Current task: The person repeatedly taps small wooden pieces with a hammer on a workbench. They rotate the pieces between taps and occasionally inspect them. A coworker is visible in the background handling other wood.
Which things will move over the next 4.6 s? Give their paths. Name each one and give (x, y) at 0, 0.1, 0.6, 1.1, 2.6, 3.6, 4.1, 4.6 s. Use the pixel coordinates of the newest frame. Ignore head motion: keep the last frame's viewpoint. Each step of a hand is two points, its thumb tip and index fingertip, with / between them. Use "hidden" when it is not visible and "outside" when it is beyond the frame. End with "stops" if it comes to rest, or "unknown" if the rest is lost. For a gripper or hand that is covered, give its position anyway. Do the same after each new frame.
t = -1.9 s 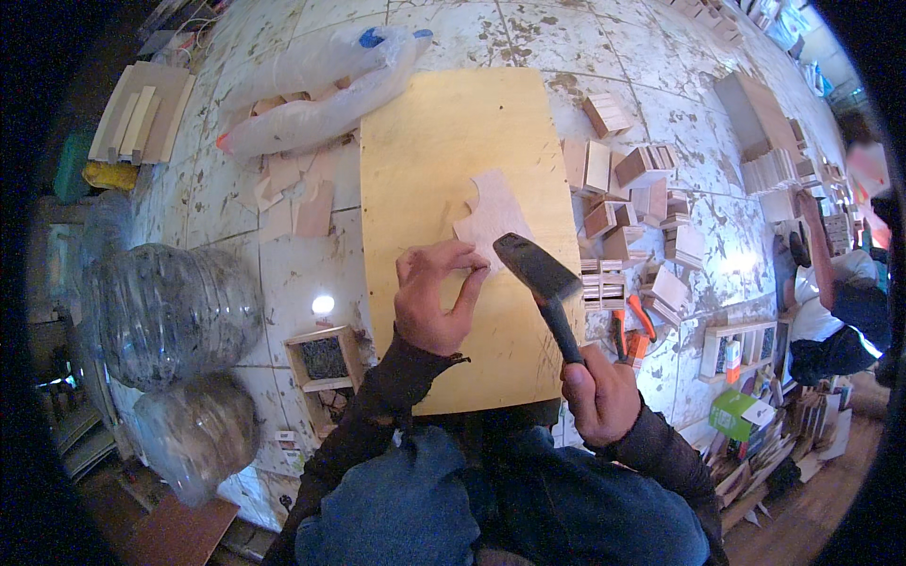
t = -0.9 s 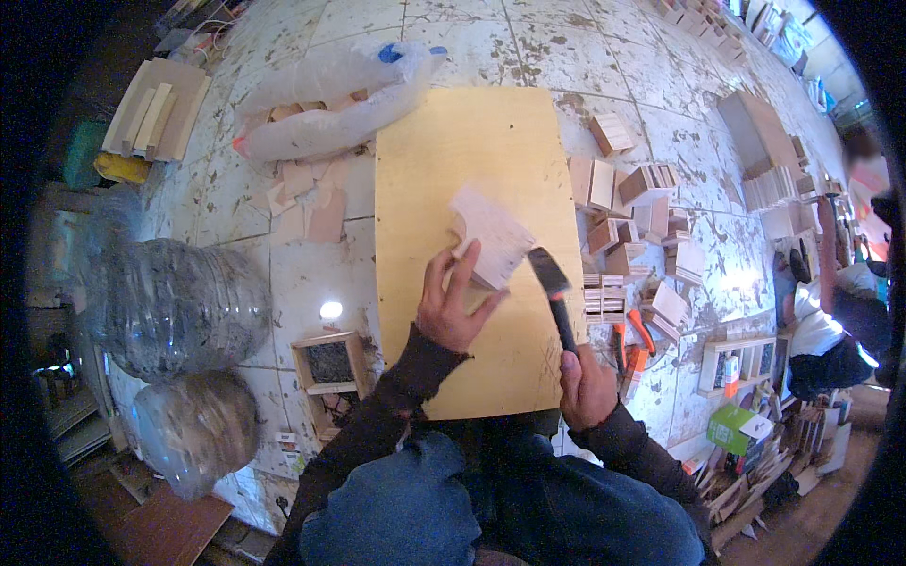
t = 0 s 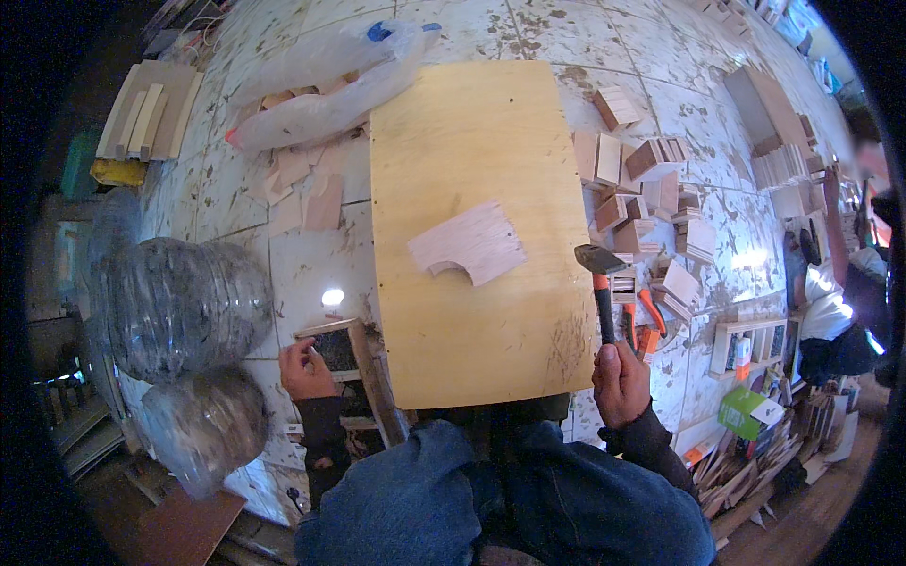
hammer with orange and black handle: (603, 294) (606, 290) (537, 290) (526, 282) (598, 290) (556, 288) (530, 264) (578, 250)
small wooden holder with notched side: (469, 243) (469, 243) (482, 240) (475, 242) (480, 245) (491, 242) stops
left hand: (313, 349)/(311, 343) (314, 331)/(312, 325) (459, 257)/(464, 243) (478, 279)/(448, 217) (352, 326)/(339, 317) (454, 256)/(454, 243) (480, 270)/(449, 213) (491, 286)/(442, 204)
right hand: (605, 348)/(598, 362) (608, 347)/(601, 361) (568, 352)/(574, 369) (565, 348)/(573, 355) (599, 342)/(595, 356) (575, 348)/(579, 361) (572, 338)/(577, 350) (583, 343)/(578, 352)

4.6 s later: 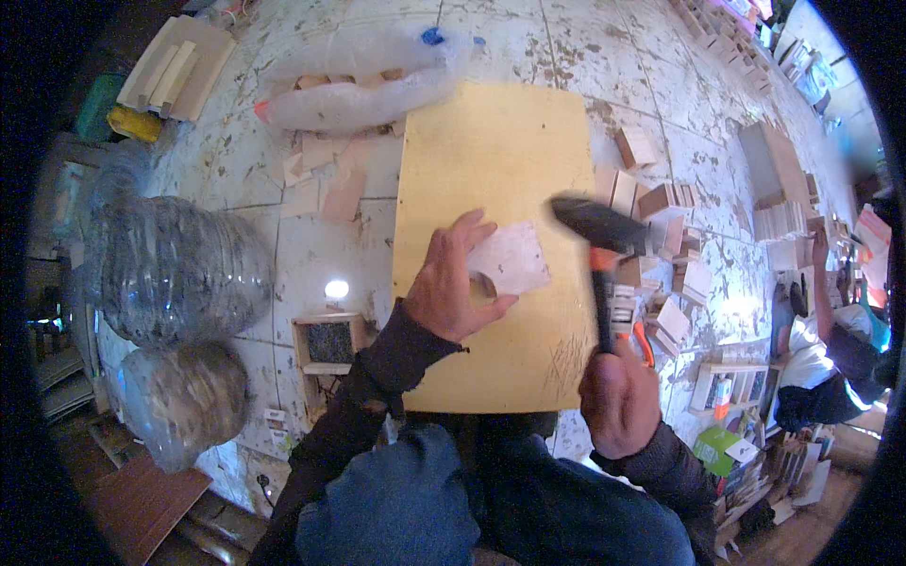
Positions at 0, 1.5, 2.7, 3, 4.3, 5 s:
left hand: (506, 299)/(476, 214) (327, 224)/(302, 210) (494, 282)/(493, 264) (498, 282)/(500, 264) (356, 330)/(353, 329) (336, 332)/(333, 328)
right hand: (598, 359)/(585, 370) (632, 279)/(652, 275) (535, 284)/(537, 263) (539, 283)/(540, 265) (550, 282)/(532, 261) (545, 278)/(527, 262)

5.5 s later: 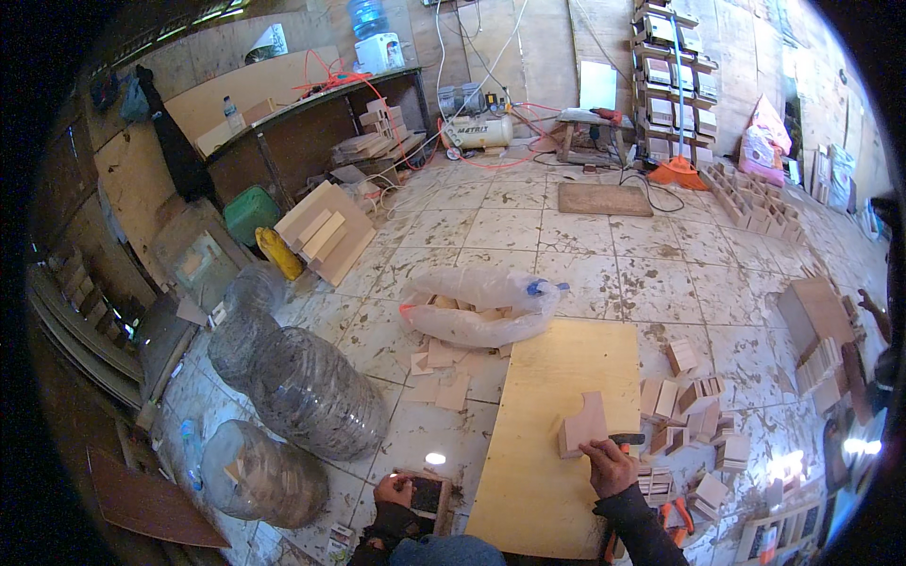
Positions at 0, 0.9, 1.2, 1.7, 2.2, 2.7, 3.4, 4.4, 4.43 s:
hammer with orange and black handle: (626, 449) (626, 449) (626, 449) (642, 466) (660, 445) (635, 480) (597, 465) (627, 476) (628, 478)
small wooden box frame: (571, 439) (587, 428) (583, 432) (583, 428) (587, 433) (587, 432) (585, 428) (561, 449) (561, 449)
notched plywood side panel: (586, 423) (592, 415) (588, 417) (588, 420) (592, 421) (591, 422) (589, 418) (559, 444) (559, 444)
left hand: (409, 484)/(407, 483) (581, 432)/(581, 425) (580, 442)/(580, 436) (579, 445)/(580, 437) (576, 441)/(576, 422) (571, 432)/(570, 420) (572, 452)/(570, 432) (540, 474)/(532, 448) (518, 474)/(509, 452)
right hand: (593, 456)/(584, 448) (596, 465)/(584, 447) (601, 465)/(598, 446) (640, 495)/(649, 503) (651, 501)/(635, 512) (618, 514)/(615, 516) (611, 507)/(611, 518) (618, 517)/(621, 519) (621, 519)/(623, 522)

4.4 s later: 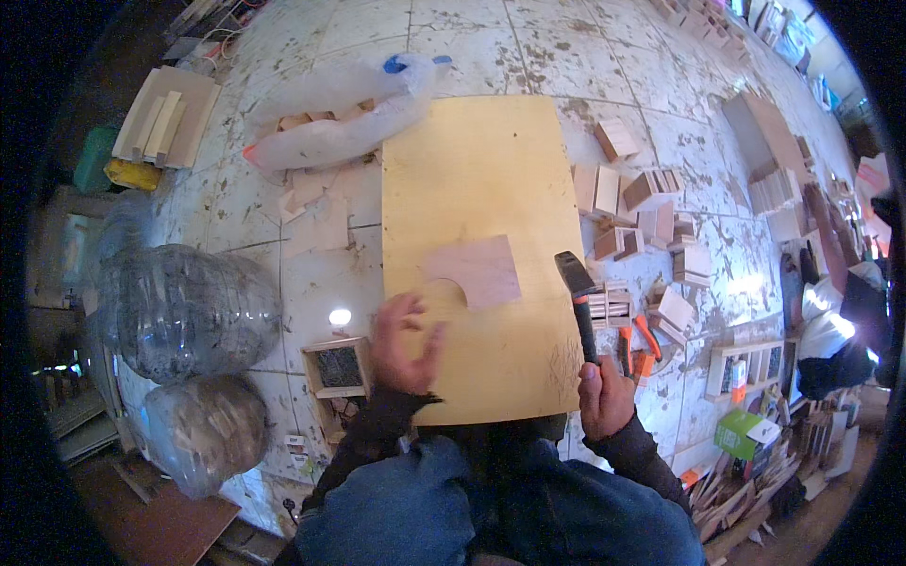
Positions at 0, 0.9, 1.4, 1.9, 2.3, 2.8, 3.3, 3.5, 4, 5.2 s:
hammer with orange and black handle: (582, 311) (571, 311) (525, 308) (684, 434) (547, 334) (537, 304) (594, 295) (580, 299) (557, 283) (557, 283)
small wooden box frame: (480, 276) (480, 276) (481, 282) (490, 276) (486, 276) (490, 279) (501, 289) (475, 311) (466, 312) (463, 282)
notched plywood side panel: (476, 269) (476, 269) (478, 275) (491, 271) (486, 268) (488, 274) (454, 285) (442, 296) (442, 294) hidden
notched plywood side panel: hidden hidden hidden hidden hidden (324, 225) (324, 225) (324, 225) (329, 219) (456, 272)
left hand: (433, 322)/(412, 295) (356, 317)/(351, 304) (460, 282)/(457, 262) (486, 309)/(458, 233) (484, 308)/(447, 229) (484, 311)/(465, 228) (452, 304)/(463, 296) (411, 292)/(421, 282) (334, 234)/(322, 222) (469, 319)/(457, 304)
right hand: (582, 369)/(585, 368) (584, 371)/(580, 382) (554, 375)/(559, 382) (574, 398)/(583, 418) (539, 382)/(548, 373) (556, 360)/(563, 360) (600, 338)/(602, 345) (589, 339)/(604, 336) (492, 342)/(475, 316) (512, 304)/(505, 293)

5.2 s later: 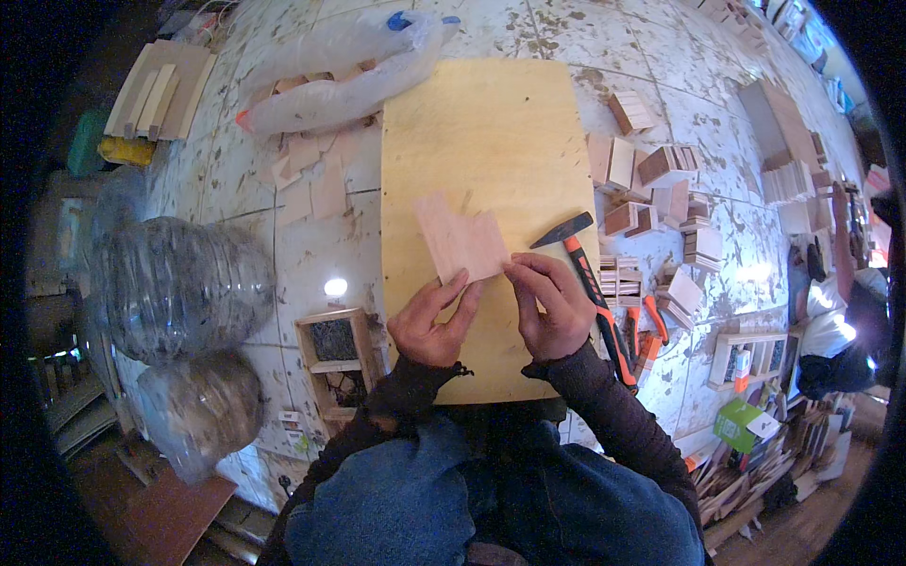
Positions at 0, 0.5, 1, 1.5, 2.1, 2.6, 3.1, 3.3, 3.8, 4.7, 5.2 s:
hammer with orange and black handle: (592, 290) (592, 290) (592, 290) (592, 290) (592, 290) (592, 290) (586, 275) (594, 274) (631, 280) (591, 295) (559, 306)
small wooden box frame: (467, 252) (473, 249) (470, 247) (469, 249) (467, 250) (468, 233) (471, 232) (469, 230) (475, 237) (470, 236) (467, 237)
notched plywood side panel: (462, 241) (449, 243) (451, 241) (452, 243) (457, 241) (458, 222) stops
left hand: (473, 292)/(461, 276) (483, 290)/(478, 275) (341, 336)/(337, 331) (331, 342)/(325, 334) (355, 305)/(346, 288) (491, 260)/(488, 248) (495, 267)/(495, 257) (496, 267)/(493, 251) (480, 259)/(472, 234) (482, 269)/(482, 255) (485, 278)/(487, 265)
right hand: (520, 278)/(514, 265) (526, 292)/(505, 262) (527, 297)/(499, 261) (527, 298)/(499, 262) (529, 296)/(498, 267) (525, 296)/(500, 269) (596, 305)/(619, 300) (606, 321)/(615, 320) (639, 373)/(621, 376) (595, 359)/(595, 364) (577, 371)/(581, 377)

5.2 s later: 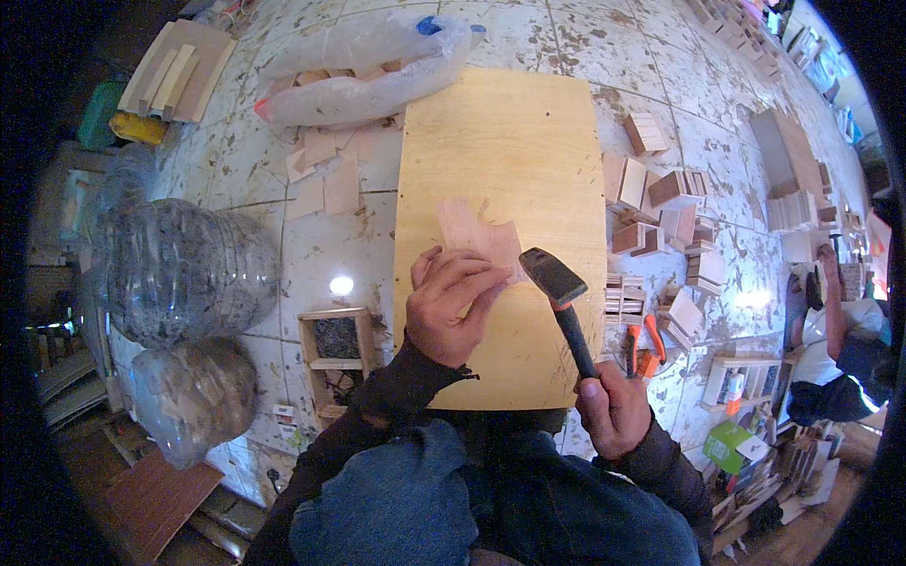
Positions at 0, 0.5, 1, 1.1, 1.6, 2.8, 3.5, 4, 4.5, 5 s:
hammer with orange and black handle: (568, 320) (599, 318) (665, 416) (549, 326) (582, 307) (576, 296) (557, 298) (588, 284) (588, 283) (575, 343)
small wooden box frame: (486, 246) (487, 260) (489, 261) (485, 257) (489, 265) (489, 265) (503, 254) (504, 257) (496, 254) (601, 302)
notched plywood side panel: (478, 236) (483, 250) (484, 250) (480, 245) (494, 258) (494, 258) (507, 241) (506, 248) (500, 244) (602, 263)
left hand: (498, 287)/(501, 275) (489, 293)/(478, 247) (486, 300)/(482, 255) (485, 299)/(480, 255) (410, 268)/(396, 236) (340, 320)/(342, 311) (505, 275)/(488, 217) (505, 288)/(495, 208) (499, 292)/(473, 209) (473, 282)/(462, 224)
right hand: (581, 383)/(584, 389) (613, 398)/(607, 409) (574, 418)/(576, 399) (560, 394)/(570, 384) (592, 361)/(590, 375) (592, 353)/(590, 372) (592, 369)/(592, 386) (596, 368)/(586, 366) (589, 338)/(600, 339) (649, 308)/(642, 304)

